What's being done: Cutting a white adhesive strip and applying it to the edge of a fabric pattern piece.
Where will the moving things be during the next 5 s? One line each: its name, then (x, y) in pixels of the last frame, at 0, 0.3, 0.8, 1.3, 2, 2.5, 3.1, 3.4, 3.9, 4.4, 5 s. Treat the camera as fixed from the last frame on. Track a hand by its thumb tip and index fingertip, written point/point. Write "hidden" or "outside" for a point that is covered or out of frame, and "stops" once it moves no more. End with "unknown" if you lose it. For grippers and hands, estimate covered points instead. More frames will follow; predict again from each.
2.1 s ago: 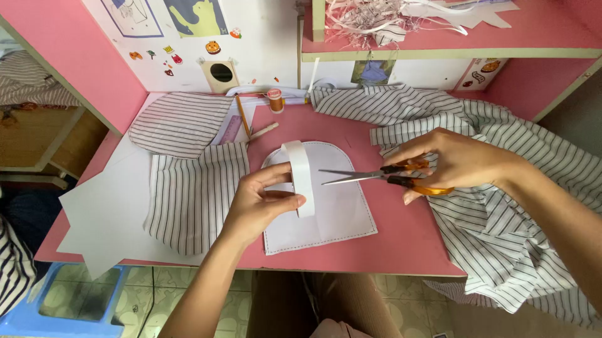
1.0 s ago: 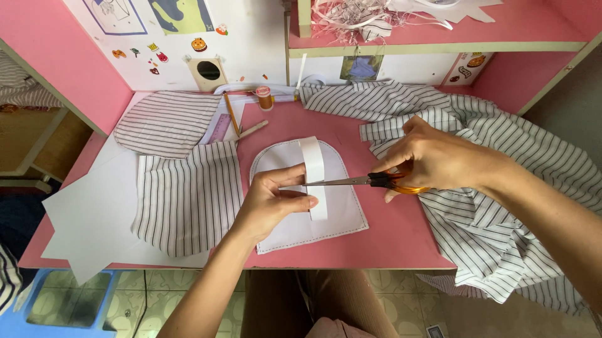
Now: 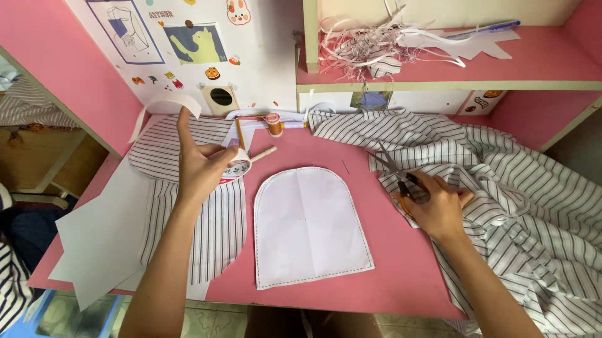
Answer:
orange-handled scissors: (402, 180) (402, 173) (393, 188) (378, 200) (378, 200) (378, 200) (378, 200) (378, 200) (378, 200) (378, 200) (401, 221)
white tape roll: (235, 165) (220, 135) (234, 151) stops
wide white adhesive strip: (165, 99) (206, 84) (230, 123) (280, 167) (379, 204) (375, 196) (423, 167) (448, 136) (442, 135) (460, 139) (460, 139)
left hand: (237, 148)/(189, 109) (231, 134)/(204, 95) (214, 118)/(217, 127) (235, 143)/(263, 166) (350, 222)/(354, 216) (360, 233)/(365, 213) (381, 252)/(388, 220) (421, 204)/(429, 191) (418, 200)/(415, 186) (399, 187)/(408, 193) (344, 184)/(354, 181)
right hand: (399, 200)/(409, 169) (403, 200)/(410, 170) (400, 211)/(406, 169) (360, 165)/(345, 180) (399, 164)/(382, 166) (423, 162)/(425, 168) (435, 123)/(423, 134) (446, 75)/(437, 94) (425, 64)/(432, 91) (489, 48)/(443, 91) (392, 220)/(385, 199)

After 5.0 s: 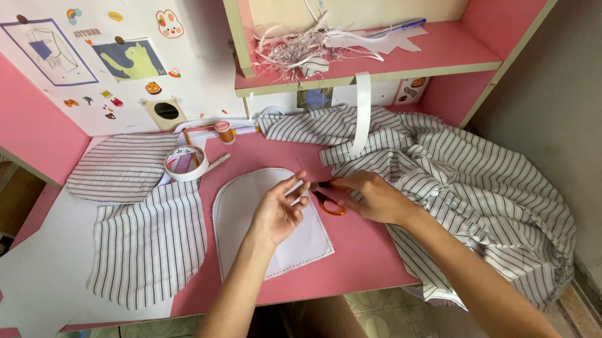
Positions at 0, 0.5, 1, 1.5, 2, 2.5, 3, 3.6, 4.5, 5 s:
orange-handled scissors: (320, 192) (335, 196) (364, 191) (416, 182) (405, 199) (391, 204) (384, 201) (386, 205) (392, 205) (394, 208)
wide white adhesive strip: (363, 114) (363, 114) (363, 114) (371, 116) (382, 128) (380, 127) (377, 126) (380, 132) (390, 132) (397, 135)
left hand: (293, 178)/(303, 174) (289, 167)/(288, 170) (331, 154)/(329, 150) (358, 157)/(358, 151) (371, 173)/(356, 151) (368, 179)/(353, 150) (367, 178)/(349, 146) (368, 180)/(333, 131) (364, 179)/(316, 125) (367, 179)/(319, 124)
right hand: (339, 204)/(330, 185) (358, 206)/(348, 187) (383, 210)/(381, 187) (400, 193)/(395, 191) (393, 212)/(382, 217) (375, 222)/(367, 219) (371, 218)/(366, 206) (372, 218)/(363, 212) (370, 219)/(365, 206) (369, 220)/(368, 205)

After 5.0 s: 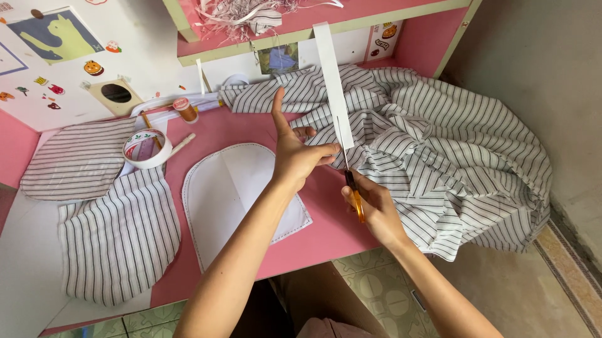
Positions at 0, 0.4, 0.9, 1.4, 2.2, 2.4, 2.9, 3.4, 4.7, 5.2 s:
orange-handled scissors: (349, 175) (349, 175) (346, 176) (351, 189) (349, 163) (347, 154) (343, 146) (344, 145) (341, 135) (337, 109)
wide white adhesive strip: (333, 85) (332, 85) (330, 85) (329, 83) (334, 85) (334, 84) (332, 83) (332, 81) (330, 76) (331, 68)
left hand: (336, 145)/(278, 89) (336, 145)/(281, 87) (333, 144)/(283, 89) (331, 145)/(284, 95) (336, 147)/(292, 101) (337, 146)/(291, 99) (335, 145)/(292, 95) (335, 143)/(293, 92) (332, 148)/(289, 97) (332, 147)/(289, 95)
right hand: (342, 188)/(342, 172) (343, 193)/(345, 174) (341, 194)/(343, 173) (353, 204)/(345, 210) (346, 182)/(338, 171) (341, 168)/(335, 159) (338, 159)/(334, 158) (339, 157)/(334, 155) (336, 146)/(329, 155) (331, 119)/(327, 126)

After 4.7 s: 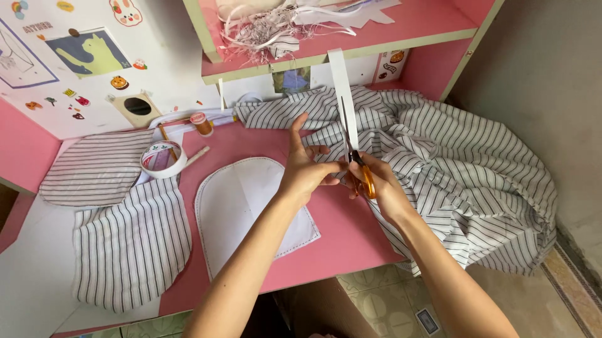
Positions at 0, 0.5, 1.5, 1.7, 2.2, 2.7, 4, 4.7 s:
orange-handled scissors: (353, 153) (349, 128) (346, 127) (345, 129) (346, 125) (346, 121) (348, 98) (358, 86)
wide white adhesive strip: (344, 99) (345, 91) (345, 89) (343, 89) (344, 88) (341, 84) (338, 72) (343, 63)
narrow white adhesive strip: hidden hidden hidden hidden hidden (342, 141) (346, 122) (364, 102)
left hand: (343, 164)/(303, 116) (343, 164)/(304, 114) (343, 164)/(305, 115) (342, 164)/(305, 115) (341, 165)/(299, 117) (340, 164)/(301, 117) (353, 153)/(308, 93) (368, 134)/(329, 60)
right hand: (348, 163)/(340, 171) (343, 137)/(339, 144) (339, 138)/(336, 136) (338, 140)/(336, 136) (346, 134)/(337, 142) (342, 130)/(341, 147) (336, 97)/(335, 127) (366, 73)/(358, 102)

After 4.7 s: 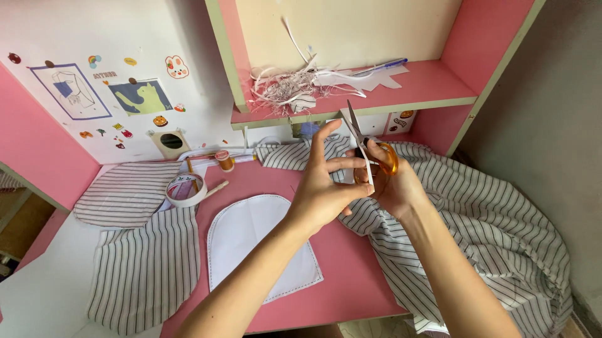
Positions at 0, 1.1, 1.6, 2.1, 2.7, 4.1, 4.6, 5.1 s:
orange-handled scissors: (363, 146) (371, 144) (367, 151) (356, 156) (357, 153) (353, 168) (338, 180) (346, 184)
wide white adhesive strip: (350, 127) (358, 129) (360, 123) (352, 126) (355, 122) (355, 129) (333, 147) (338, 153)
narrow white adhesive strip: (366, 161) (385, 162) (369, 188) (353, 194) (358, 198) (280, 197) (238, 48) (313, 54)
left hand: (368, 189)/(337, 124) (387, 194)/(362, 112) (370, 218)/(338, 153) (355, 213)/(328, 161) (362, 224)/(335, 162) (264, 219)/(280, 182) (312, 112)/(317, 101) (330, 136)/(324, 134)
right hand: (370, 135)/(363, 158) (379, 138)/(370, 162) (364, 154)/(358, 176) (349, 169)/(350, 182) (349, 165)/(345, 175) (345, 176)/(347, 158) (334, 197)/(335, 182) (341, 201)/(347, 175)

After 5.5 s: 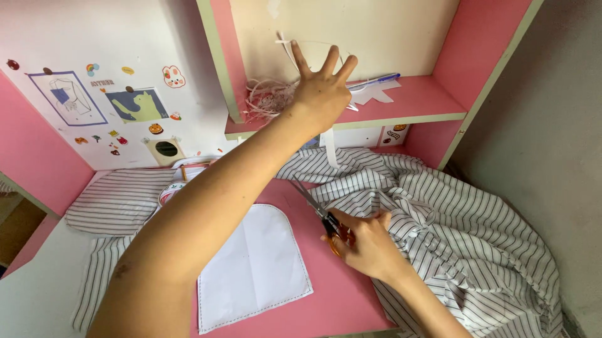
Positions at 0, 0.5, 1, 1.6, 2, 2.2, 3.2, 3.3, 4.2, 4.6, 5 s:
orange-handled scissors: (325, 217) (343, 228) (341, 243) stops
narrow white adhesive strip: (315, 42) (327, 44) (245, 227) (241, 241) (254, 224) (256, 223) (254, 306) (256, 308) (257, 309) stops
left hand: (323, 107)/(325, 109) (335, 133)/(353, 82) (244, 108)/(316, 162) (217, 155)/(277, 169) (214, 166)/(271, 171) (212, 173)/(262, 179) (219, 316)/(223, 309) (222, 317)/(224, 308) (224, 324)/(225, 314) stops
right hand: (325, 235)/(326, 224) (347, 246)/(349, 220) (307, 221)/(301, 219) (239, 281)/(217, 258) (236, 276)/(235, 273) (247, 278)/(246, 273) (287, 294)/(298, 291) (287, 294)/(298, 293) (289, 299)/(300, 294) (289, 300)/(299, 295) (293, 302)/(299, 296)

